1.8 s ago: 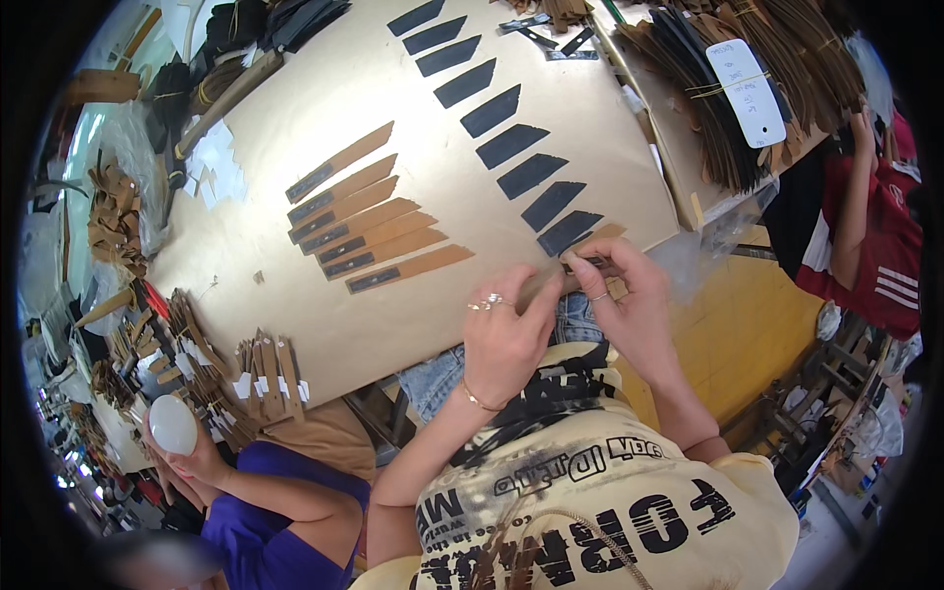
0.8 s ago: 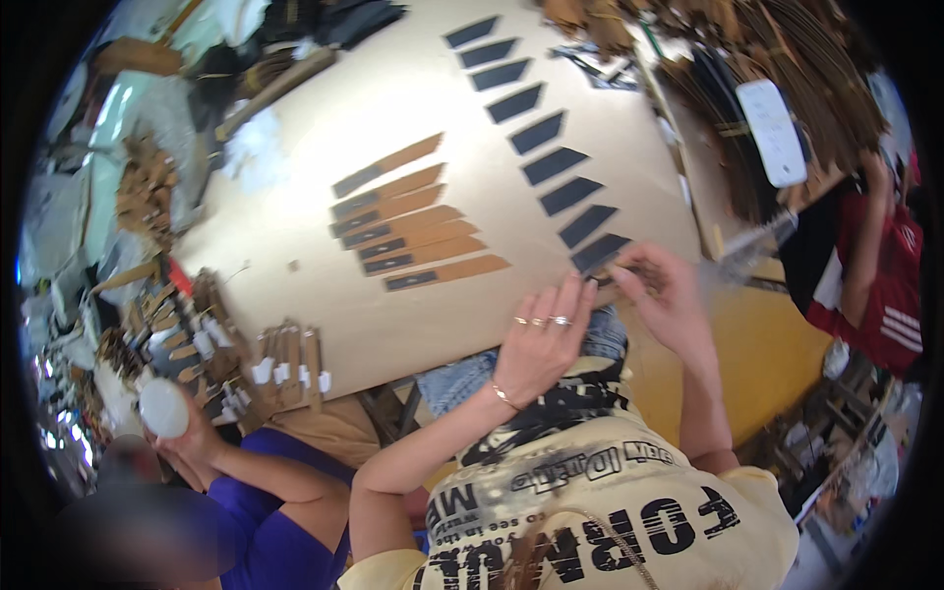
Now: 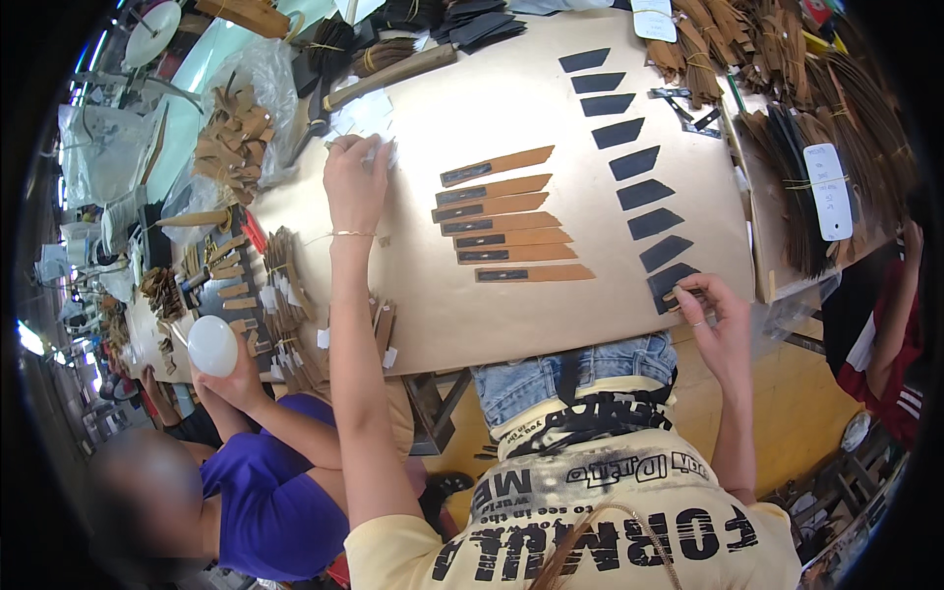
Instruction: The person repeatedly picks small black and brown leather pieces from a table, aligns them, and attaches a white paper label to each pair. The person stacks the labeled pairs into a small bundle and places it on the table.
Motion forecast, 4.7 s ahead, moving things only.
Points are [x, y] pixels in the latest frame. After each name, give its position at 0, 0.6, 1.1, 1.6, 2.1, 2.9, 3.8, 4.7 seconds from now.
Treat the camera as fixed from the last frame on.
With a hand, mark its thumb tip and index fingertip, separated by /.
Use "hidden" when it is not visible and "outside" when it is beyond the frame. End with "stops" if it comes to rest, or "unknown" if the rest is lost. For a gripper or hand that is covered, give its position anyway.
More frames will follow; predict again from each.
brown leather strip with black backing: [687, 299] [678, 307] [674, 307] [671, 299] [694, 314] [377, 330] [387, 335] [387, 335]
brown leather strip: [534, 273] [534, 273] [534, 273] [534, 273] [534, 273] [534, 273] [534, 273] [557, 306]
white paper label: hidden [652, 312] [647, 300] [649, 298] [551, 322] [386, 355] stops
left hand: [381, 145]/[374, 137] [624, 326]/[639, 311] [628, 332]/[635, 313] [613, 335]/[643, 308] [677, 324]/[674, 296] [371, 332]/[357, 325] [369, 157]/[368, 150] [431, 278]/[447, 300]
right hand: [681, 293]/[682, 285] [675, 297]/[678, 288] [667, 313]/[669, 293] [672, 320]/[682, 291] [703, 327]/[711, 306] [659, 280]/[666, 258] [681, 282]/[686, 265] [585, 308]/[572, 295]

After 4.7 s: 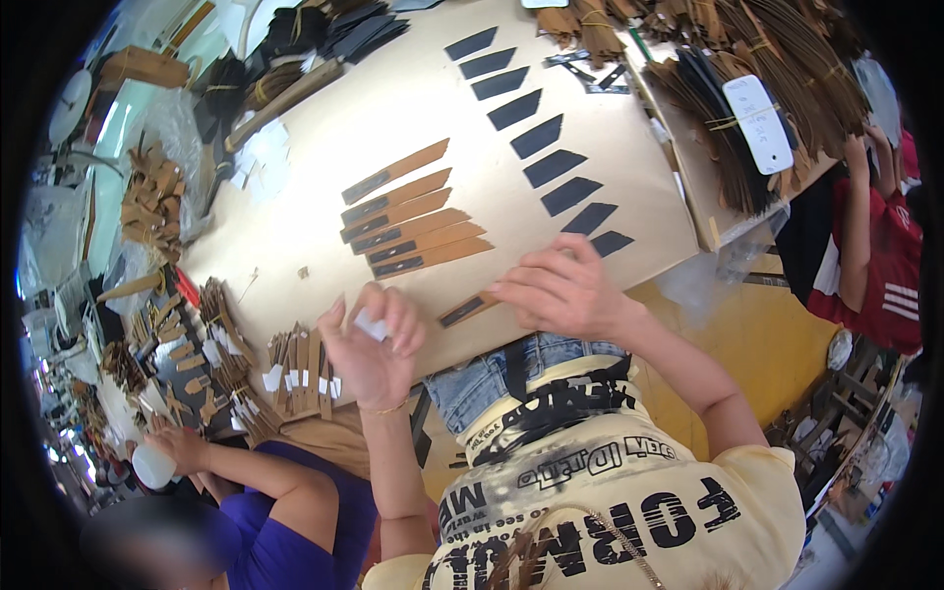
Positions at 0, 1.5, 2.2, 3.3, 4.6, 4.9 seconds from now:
brown leather strip: [484, 302] [555, 238] [538, 163] [529, 156] [540, 146] [541, 147]
white paper label: [370, 324] [489, 253] hidden hidden hidden hidden
left hand: [351, 301]/[372, 320] [532, 229]/[529, 250] [510, 183]/[507, 176] [504, 175]/[500, 174] [512, 188]/[517, 162] [513, 186]/[516, 162]
right hand: [516, 298]/[497, 288] [584, 227]/[579, 192] [558, 171]/[570, 104] [549, 158]/[562, 97] [559, 149]/[576, 87] [567, 154]/[589, 100]

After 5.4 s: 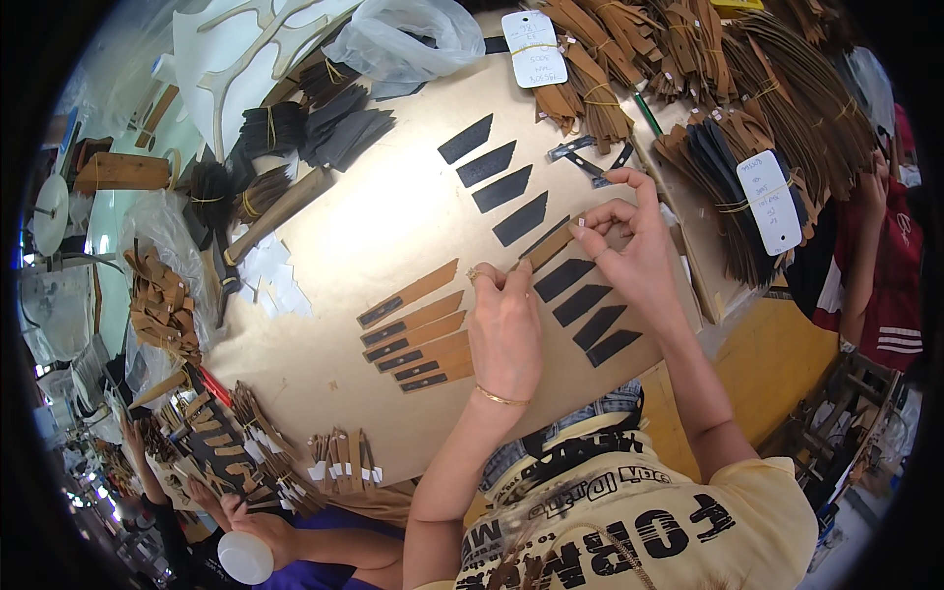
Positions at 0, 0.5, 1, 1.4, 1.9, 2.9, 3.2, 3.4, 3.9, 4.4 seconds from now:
brown leather strip: [546, 251] [545, 249] [539, 248] [551, 235] [552, 231] [548, 232] stops
white paper label: hidden hidden [504, 288] [496, 278] hidden hidden hidden hidden [527, 256] [523, 254]
left hand: [521, 291]/[525, 263] [522, 291]/[527, 264] [511, 277]/[516, 256] [522, 262]/[512, 265] [530, 272]/[529, 257] [513, 278]/[500, 246] [510, 286]/[507, 244] [503, 272]/[501, 250] [522, 281]/[533, 268] [527, 276]/[528, 265]
right hand: [578, 228]/[603, 180] [579, 230]/[602, 185] [573, 268]/[552, 235] [535, 278]/[531, 252] [547, 243]/[549, 232] [559, 240]/[557, 228] [560, 243]/[559, 235] [559, 242]/[559, 235] [558, 241]/[551, 230] [556, 246]/[549, 235]

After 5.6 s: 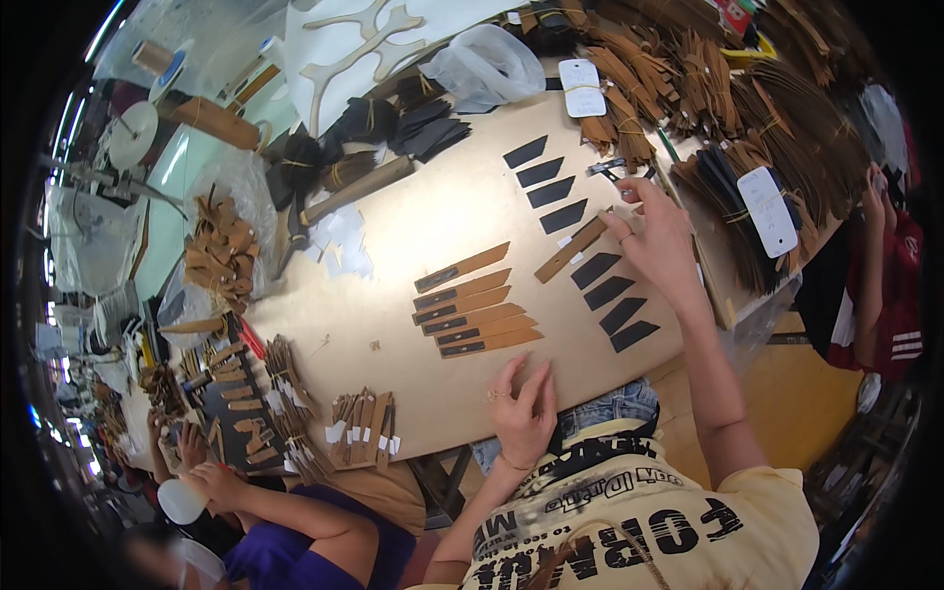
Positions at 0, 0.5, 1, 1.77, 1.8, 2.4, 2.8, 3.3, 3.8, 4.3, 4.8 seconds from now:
brown leather strip: [572, 248] [585, 250] [441, 399] [410, 415] [409, 416] [389, 426] stops
brown leather strip: [491, 342] [491, 342] [491, 342] [491, 342] [491, 342] [491, 342] [491, 342] [487, 346] [547, 371] [537, 318] [557, 261]
left hand: [546, 379]/[544, 360] [557, 354]/[531, 327] [439, 411]/[432, 398] [509, 404]/[502, 394] [509, 405]/[502, 396] [479, 402]/[475, 388] [479, 406]/[473, 394] [468, 403]/[465, 395] [508, 389]/[505, 373] [529, 333]/[532, 311] [540, 266]/[535, 259]
right hand: [606, 221]/[617, 187] [631, 228]/[630, 218] [475, 383]/[467, 355] [423, 378]/[413, 368] [421, 413]/[410, 401] [364, 261]/[364, 237] [452, 308]/[449, 297] [520, 370]/[498, 363] [542, 358]/[533, 339] [579, 249]/[575, 220] [577, 247]/[573, 231]

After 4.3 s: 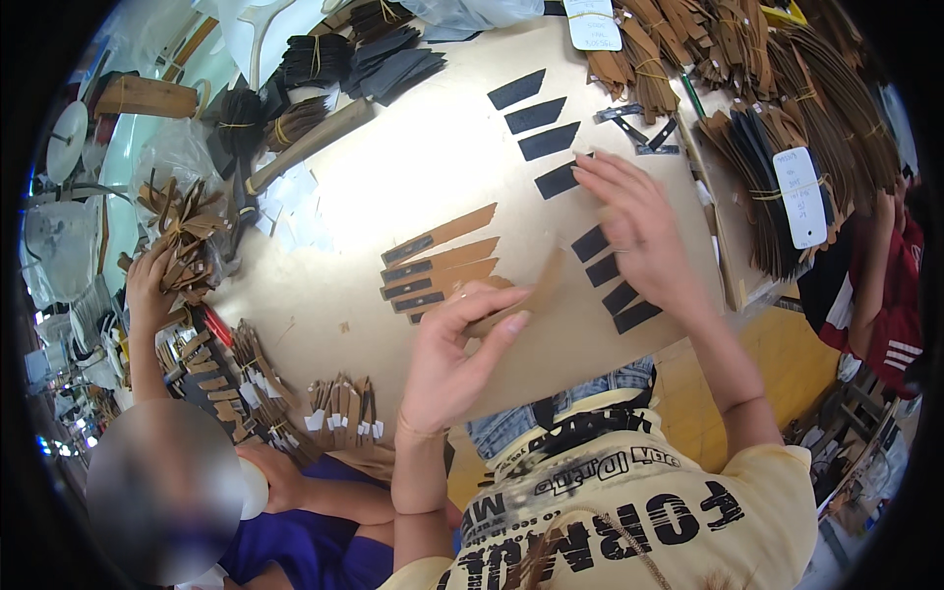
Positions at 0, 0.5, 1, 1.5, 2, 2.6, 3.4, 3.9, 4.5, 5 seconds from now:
brown leather strip: [531, 298] [554, 225] [550, 198] [548, 199] [550, 196] [551, 195] [561, 191] [559, 191] [573, 177] [584, 180]
black angled leather piece: [559, 180] [559, 180] [559, 180] [559, 180] [559, 180] [559, 180] [559, 180] [559, 180] [573, 163] [585, 176]
left hand: [522, 320]/[525, 291] [534, 234]/[528, 223] [522, 212]/[516, 207] [520, 215]/[513, 211] [523, 219]/[524, 203] [527, 232]/[540, 197] [534, 228]/[533, 200] [533, 231]/[531, 199] [533, 204]/[526, 174] [552, 207]/[547, 198]
right hand: [585, 216]/[579, 177] [581, 212]/[576, 190] [572, 186]/[582, 150] [572, 184]/[585, 149] [570, 185]/[586, 149] [570, 186]/[583, 147] [599, 175]/[622, 133] [600, 176]/[617, 144] [557, 223]/[555, 190] [571, 182]/[568, 169]

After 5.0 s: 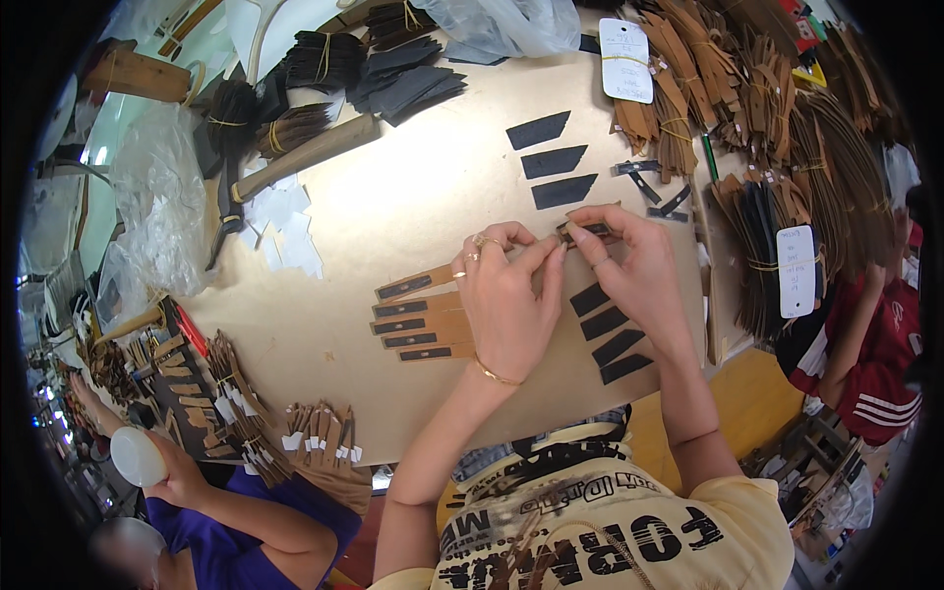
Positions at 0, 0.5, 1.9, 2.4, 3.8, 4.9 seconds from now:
white paper label: hidden hidden [316, 246] [542, 236] [545, 235] hidden
left hand: [555, 255]/[550, 244] [559, 249]/[548, 246] [333, 267]/[322, 249] [547, 262]/[550, 248] [556, 275]/[547, 248] [565, 309]/[551, 276]
right hand: [577, 232]/[575, 216] [579, 232]/[574, 218] [583, 219]/[578, 206] [574, 225]/[570, 209] [574, 243]/[571, 218] [618, 241]/[622, 231]

